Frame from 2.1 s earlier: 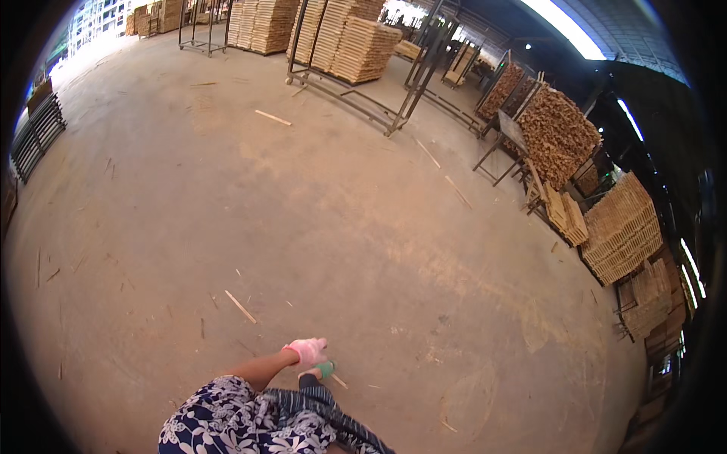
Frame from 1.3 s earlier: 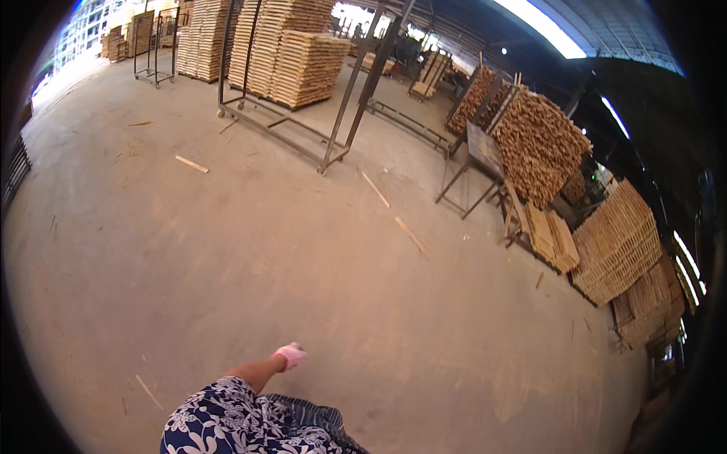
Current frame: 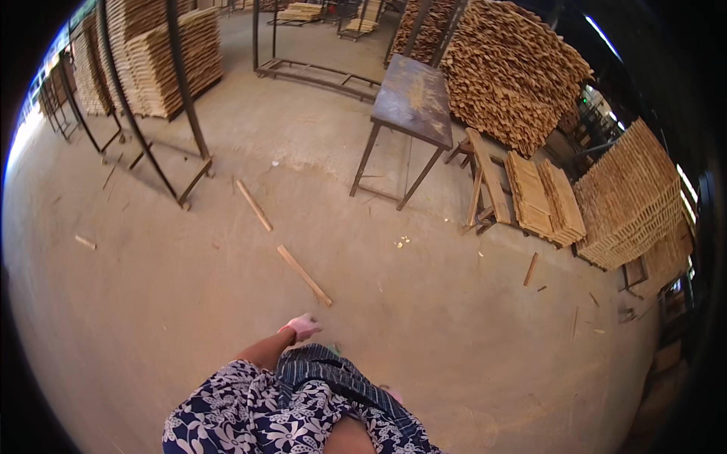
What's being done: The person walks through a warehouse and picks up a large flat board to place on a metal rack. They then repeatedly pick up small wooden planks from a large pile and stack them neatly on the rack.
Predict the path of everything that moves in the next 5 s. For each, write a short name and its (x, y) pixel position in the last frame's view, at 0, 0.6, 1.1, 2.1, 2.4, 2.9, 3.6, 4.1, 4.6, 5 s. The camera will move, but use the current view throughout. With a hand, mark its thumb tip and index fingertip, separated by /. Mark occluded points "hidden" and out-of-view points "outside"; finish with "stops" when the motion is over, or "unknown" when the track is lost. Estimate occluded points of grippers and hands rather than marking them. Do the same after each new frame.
dark metal table with flat top: (413, 98) (413, 98) (413, 98) (416, 90) (400, 110) (402, 98) (393, 115) (385, 120) (374, 119) (379, 119)
left hand: (318, 329)/(313, 326) (340, 274)/(338, 270) (416, 183)/(413, 193) (429, 158)/(422, 172) (436, 176)/(440, 190) (439, 157)/(432, 167) (431, 162)/(421, 167) (421, 169)/(408, 173) (412, 167)/(399, 168) (416, 161)/(403, 162)
right hand: (378, 386)/(376, 386) (418, 294)/(416, 294) (458, 244)/(455, 246) (445, 105)/(443, 106) (413, 96)/(409, 96) (370, 77)/(370, 80) (366, 84)/(365, 87) (364, 81)/(362, 84) (364, 69)/(362, 70) (367, 70)/(364, 71)

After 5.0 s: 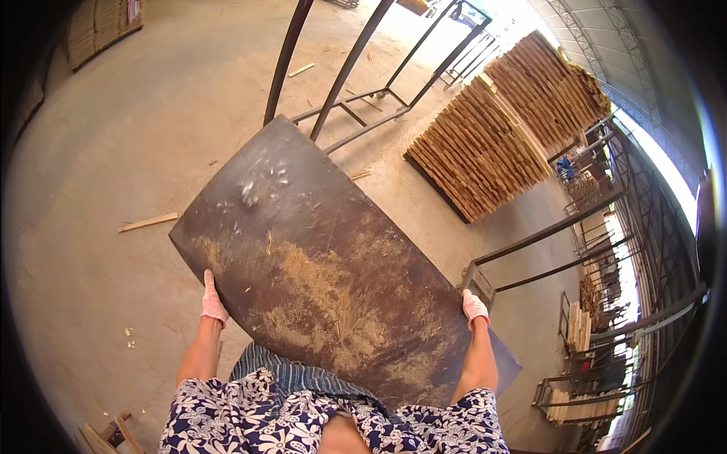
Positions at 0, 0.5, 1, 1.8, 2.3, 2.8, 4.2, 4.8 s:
dark metal table with flat top: (335, 284) (360, 288) (372, 287) (372, 281) (357, 314) (387, 390) outside outside
left hand: (207, 272)/(228, 274) (208, 276)/(233, 275) (201, 270)/(226, 269) (206, 280)/(232, 279) (197, 288)/(215, 295) (153, 335)/(174, 341) (180, 299)/(187, 314) (250, 440)/(245, 427)
right hand: (466, 297)/(465, 299) (498, 310)/(497, 310) (503, 302)/(498, 304) (518, 294)/(515, 296) (511, 320)/(510, 319) outside outside outside

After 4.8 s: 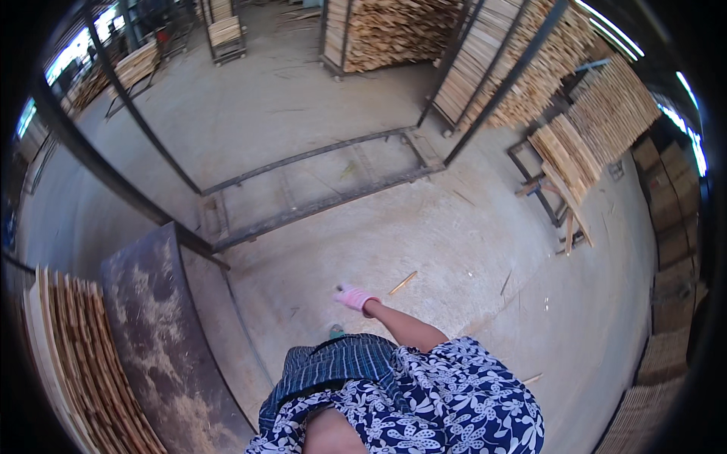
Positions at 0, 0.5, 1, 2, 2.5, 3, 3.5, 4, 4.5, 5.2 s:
left hand: (268, 387)/(271, 391) (267, 354)/(266, 359) (427, 183)/(424, 184) (513, 173)/(510, 178) (506, 144)/(502, 147) (537, 118)/(534, 121) (561, 114)/(558, 116) (590, 81)/(588, 76) (594, 34)/(594, 29) (586, 10)/(585, 6)
right hand: (333, 298)/(337, 289) (404, 296)/(406, 298) (473, 287)/(468, 291) (543, 220)/(540, 224) (562, 181)/(560, 186) (566, 165)/(564, 169) (578, 173)/(578, 172) (581, 121)/(579, 122) (590, 63)/(591, 58) (578, 36)/(583, 32)

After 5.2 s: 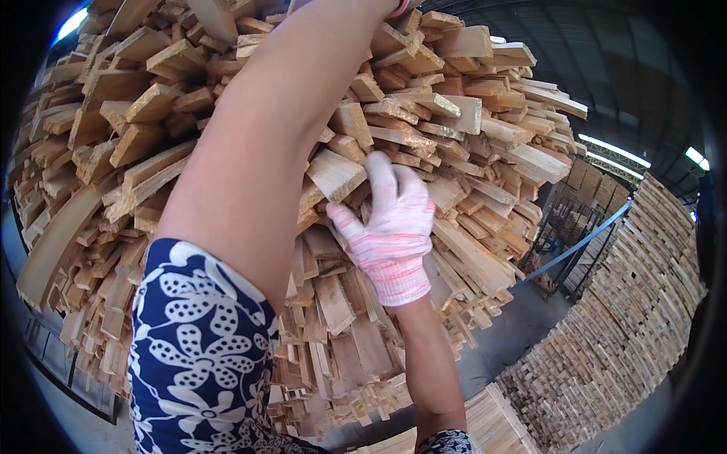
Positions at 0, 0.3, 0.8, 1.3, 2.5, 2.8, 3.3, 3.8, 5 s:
narrow wooden plank: hidden hidden hidden hidden (301, 251) (363, 364) outside outside outside
pale wooden plank: hidden hidden hidden hidden (351, 261) (402, 343) outside outside outside
left hand: (416, 20)/(414, 7) (419, 22)/(418, 11) (417, 19)/(418, 14) outside (349, 332)/(290, 241) (404, 436)/(350, 362) outside/(460, 453) outside outside
right hand: (339, 210)/(379, 158) (368, 191)/(384, 169) (372, 191)/(384, 170) (380, 184)/(390, 162) (357, 380)/(344, 314) outside/(400, 406) outside outside outside

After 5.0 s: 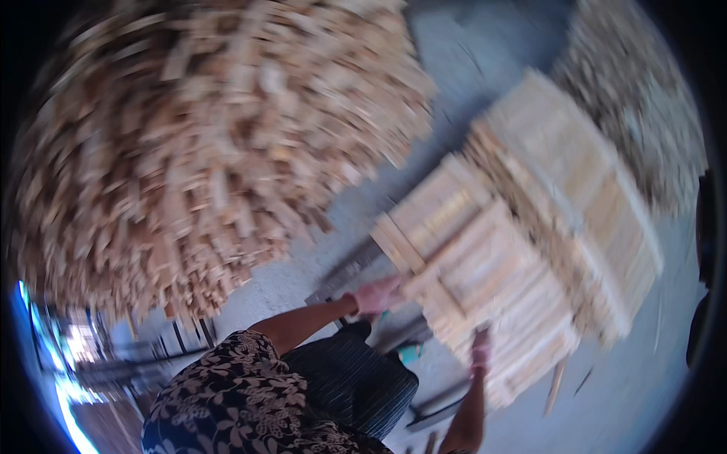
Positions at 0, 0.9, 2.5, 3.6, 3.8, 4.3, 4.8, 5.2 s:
right hand: (469, 334)/(475, 325) (109, 237)/(106, 206) unknown

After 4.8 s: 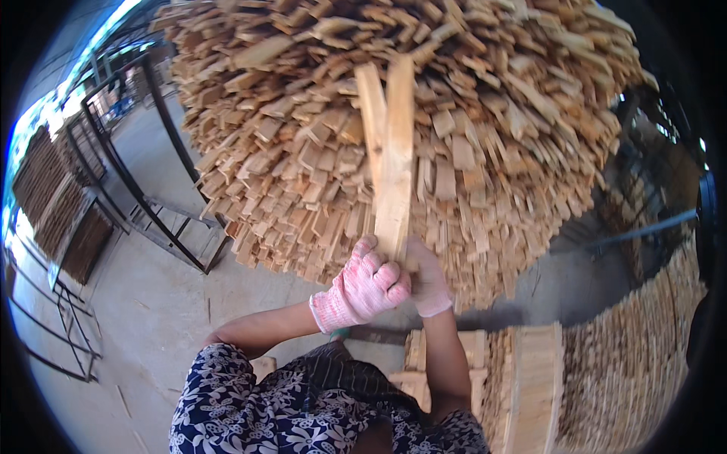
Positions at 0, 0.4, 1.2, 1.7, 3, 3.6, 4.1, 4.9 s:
wooden plank with dark knot: (376, 142) (405, 314) hidden hidden hidden hidden hidden hidden
light wooden plank: (396, 159) (389, 308) hidden hidden hidden hidden hidden hidden
left hand: (390, 292)/(399, 285) (376, 351)/(386, 345) (372, 227)/(379, 210) outside outside outside outside outside
right hand: (410, 245)/(393, 225) (403, 398)/(421, 375) (428, 284)/(436, 273) outside outside outside outside outside

